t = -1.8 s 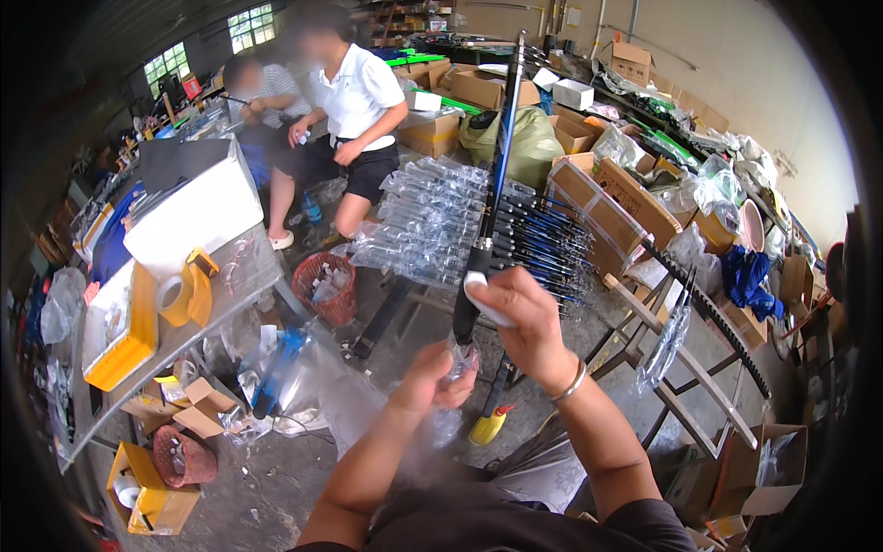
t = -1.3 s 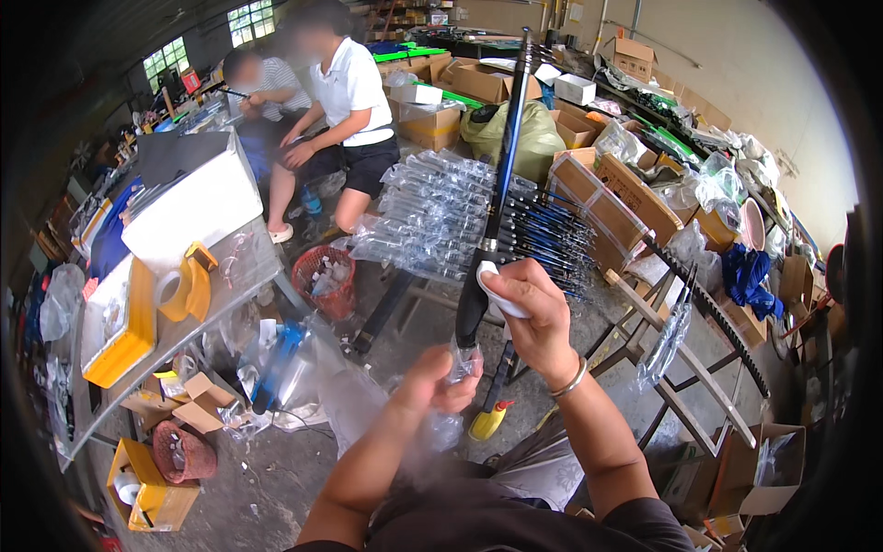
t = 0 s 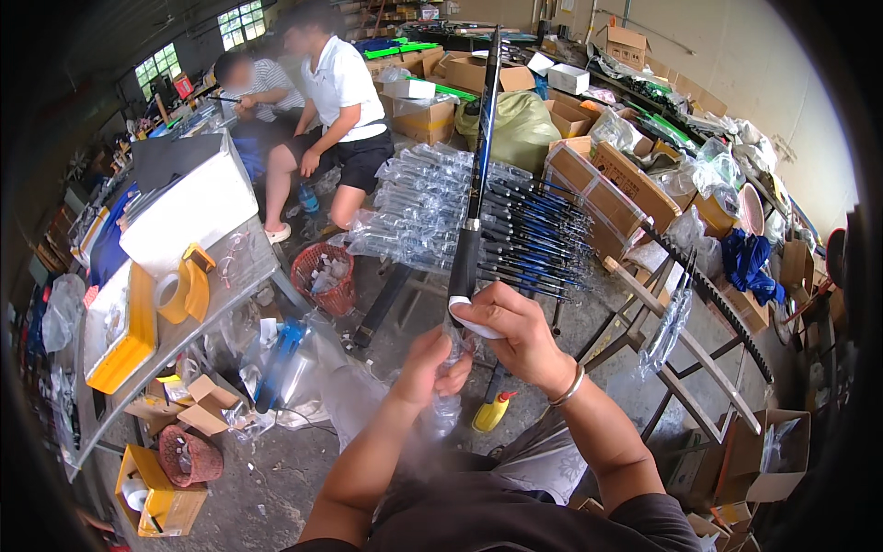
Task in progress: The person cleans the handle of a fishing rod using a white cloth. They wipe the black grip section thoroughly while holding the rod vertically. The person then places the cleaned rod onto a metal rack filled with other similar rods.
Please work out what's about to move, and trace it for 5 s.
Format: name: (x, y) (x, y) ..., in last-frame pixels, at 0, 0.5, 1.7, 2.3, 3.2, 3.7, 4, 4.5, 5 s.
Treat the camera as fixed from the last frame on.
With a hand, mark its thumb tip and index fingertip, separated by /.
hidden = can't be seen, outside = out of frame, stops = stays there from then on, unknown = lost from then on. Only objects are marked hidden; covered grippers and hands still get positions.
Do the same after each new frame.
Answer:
black and blue fishing rod: (472, 226) (470, 222) (481, 222) (484, 218) (491, 231) (487, 235) (505, 251) (489, 251) (331, 254)
white cloth: (470, 319) (478, 304) (489, 248) (489, 250) (479, 314) (473, 340) (503, 288) (488, 288) (429, 332)
left hand: (442, 336)/(469, 344) (436, 338)/(472, 353) (444, 330)/(471, 340) (453, 328)/(476, 335) (459, 335)/(476, 341) (455, 340)/(479, 346) (462, 355)/(486, 360) (445, 358)/(476, 364) (343, 378)/(375, 375)
right hand: (484, 327)/(461, 307) (482, 317)/(466, 296) (502, 268)/(481, 236) (505, 269)/(482, 241) (502, 326)/(473, 303) (498, 344)/(468, 328) (511, 295)/(488, 274) (498, 295)/(474, 275) (437, 332)/(417, 318)

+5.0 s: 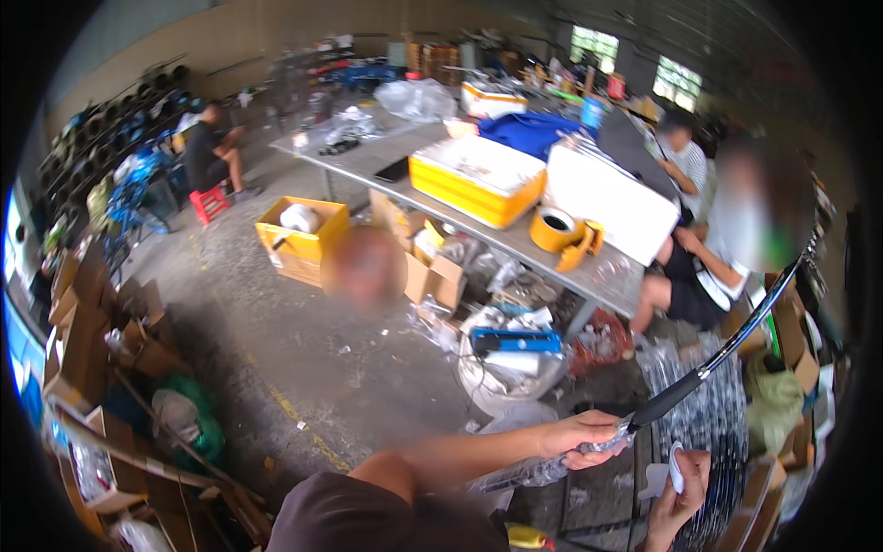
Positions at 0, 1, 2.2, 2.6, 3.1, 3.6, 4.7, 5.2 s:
black and blue fishing rod: (701, 374) (644, 344) (739, 463) (728, 456) (729, 428) (738, 395) (758, 415) (758, 418)
white cloth: (671, 471) (649, 459) (721, 483) (693, 489) (645, 537) outside outside outside
left hand: (614, 430)/(618, 450) (569, 411)/(578, 429) (656, 486)/(642, 514) (650, 481)/(638, 508) (654, 463)/(648, 486) (685, 439)/(680, 455) (710, 467)/(702, 474) (710, 472)/(702, 479)
right hand: (673, 475)/(678, 457) (636, 456)/(657, 449) (718, 497)/(737, 463) (685, 500)/(705, 471) (640, 536)/(652, 517) outside stops

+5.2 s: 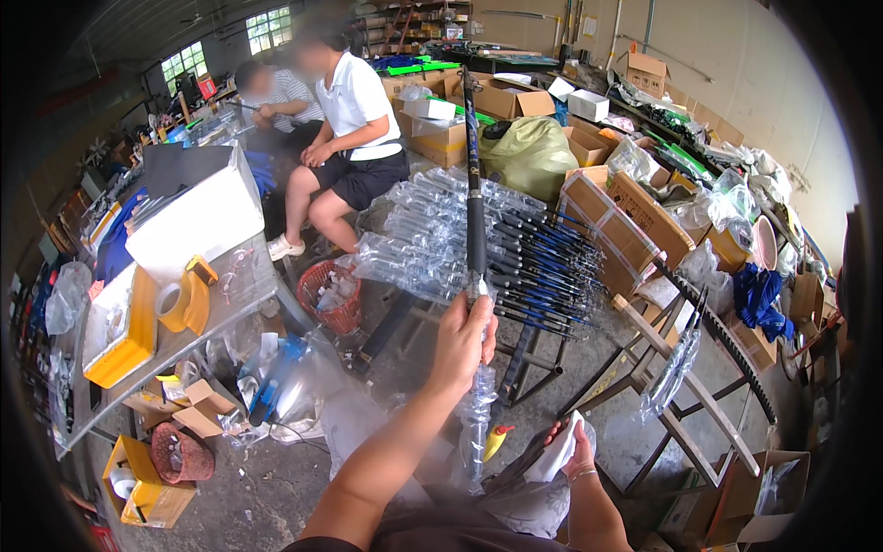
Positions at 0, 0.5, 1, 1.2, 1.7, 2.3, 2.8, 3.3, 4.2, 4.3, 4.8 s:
black and blue fishing rod: (475, 211) (479, 214) (479, 215) (480, 216) (479, 218) (484, 221) (482, 224) (482, 220) (705, 348) (718, 353) (701, 354)
white cloth: (555, 450) (556, 451) (557, 451) (557, 450) (557, 451) (559, 451) (554, 450) (549, 448) (643, 456) (659, 456) (664, 430)
left hand: (487, 301)/(491, 309) (492, 303)/(495, 311) (493, 304)/(495, 313) (495, 306)/(496, 314) (494, 306)/(497, 314) (489, 316)/(485, 319) (488, 321)/(479, 318) (491, 315)/(496, 317) (493, 387)/(487, 350) (467, 401)/(464, 372) (457, 423)/(455, 399)

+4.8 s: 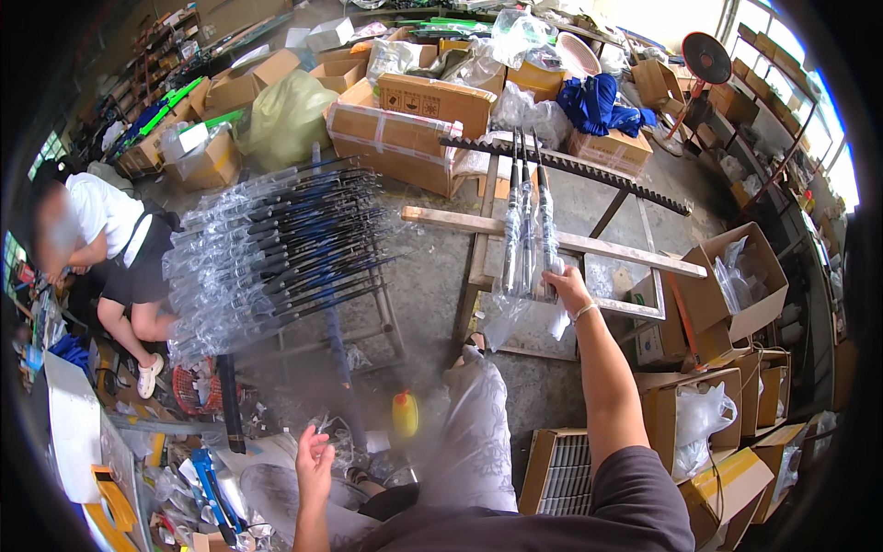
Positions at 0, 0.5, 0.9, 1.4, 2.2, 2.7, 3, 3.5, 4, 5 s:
black and blue fishing rod: (546, 207) (542, 214) (532, 225) stops
black and blue fishing rod: (287, 315) (287, 315) (287, 315) (287, 315) (292, 315) (220, 274) (220, 322) (188, 315) (220, 313) (177, 325)
white cloth: (559, 304) (557, 303) (556, 334) (462, 416) (477, 411) (346, 365) (198, 323) (174, 340) (210, 414) (242, 471)
left hand: (330, 448)/(313, 427) (338, 445)/(322, 423) (338, 440)/(321, 419) (273, 350)/(263, 331) (270, 340)/(262, 328) (248, 351)/(214, 318) (255, 405)/(222, 378) (243, 432)/(226, 420) (262, 429)/(242, 421) (247, 441)/(249, 418)
right hand: (543, 275)/(545, 279) (538, 274)/(540, 280) (558, 287)/(555, 295) (463, 377)/(454, 385) (481, 363)/(465, 373) (338, 360)/(328, 340) (161, 303)/(170, 288) (176, 343)/(153, 324) (241, 438)/(203, 423) (263, 454)/(221, 453)

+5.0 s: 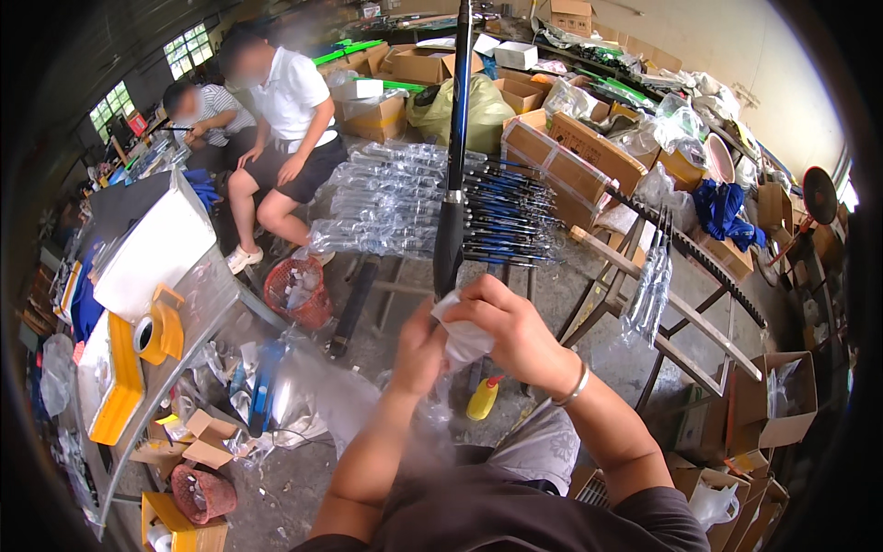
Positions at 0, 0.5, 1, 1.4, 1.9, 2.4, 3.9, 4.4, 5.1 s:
black and blue fishing rod: (454, 197) (487, 212) (485, 209) (489, 218) (463, 210) (457, 217) (513, 270) (517, 248) (533, 255)
white cloth: (461, 328) (492, 255) (532, 253) (469, 328) (465, 332) (470, 343) (514, 206) (501, 241) (534, 202)
left hand: (455, 315)/(458, 301) (470, 332)/(482, 329) (461, 316)/(461, 301) (457, 320)/(444, 304) (439, 318)/(431, 301) (447, 322)/(435, 304) (479, 360)/(485, 354) (488, 342)/(480, 327) (495, 347)/(493, 346)
right hand: (488, 322)/(464, 302) (503, 260)/(496, 244) (533, 250)/(529, 219) (487, 325)/(464, 298) (480, 317)/(455, 288) (485, 326)/(462, 304) (549, 200)/(540, 191) (526, 241)/(522, 233) (571, 193)/(562, 186)

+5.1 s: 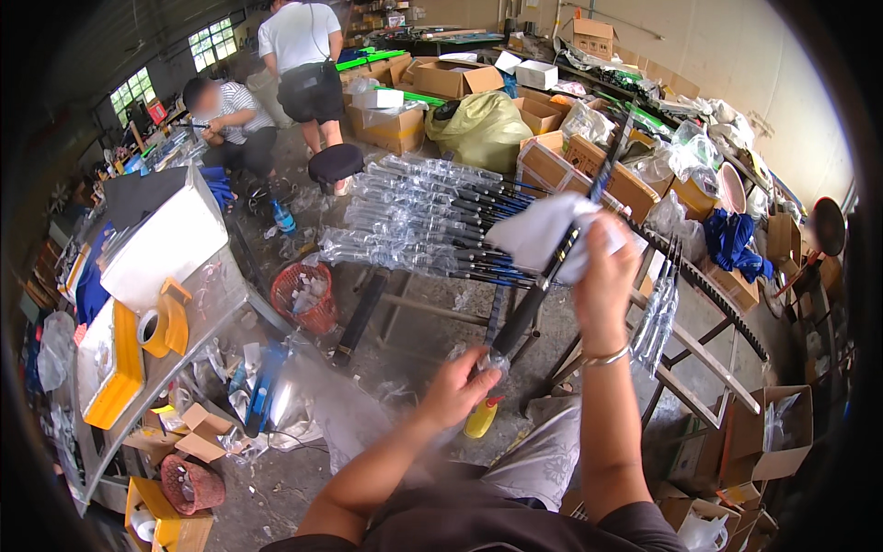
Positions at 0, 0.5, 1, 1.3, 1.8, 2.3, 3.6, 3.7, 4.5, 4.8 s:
black and blue fishing rod: (544, 283) (529, 272) (518, 262) (521, 263) (497, 237) (486, 233) (525, 253) (523, 252) (488, 219) (506, 224)
white cloth: (549, 232) (527, 243) (512, 247) (539, 227) (517, 293) (490, 337) (515, 285) (484, 334) (541, 424) (542, 419)
left hand: (499, 371)/(497, 370) (494, 365)/(493, 354) (493, 358)/(490, 348) (489, 349)/(477, 338) (483, 336)/(479, 334) (475, 336)/(476, 333) (471, 338)/(459, 323) (466, 334)/(452, 320) (496, 291)/(495, 294) (513, 291)/(514, 292)
right hand: (586, 225)/(577, 218) (563, 233)/(557, 227) (552, 235)/(546, 228) (552, 223)/(547, 216) (533, 270)/(525, 272) (487, 327)/(485, 319) (518, 292)/(520, 269) (483, 342)/(480, 323) (559, 396)/(544, 400) (558, 394)/(546, 398)

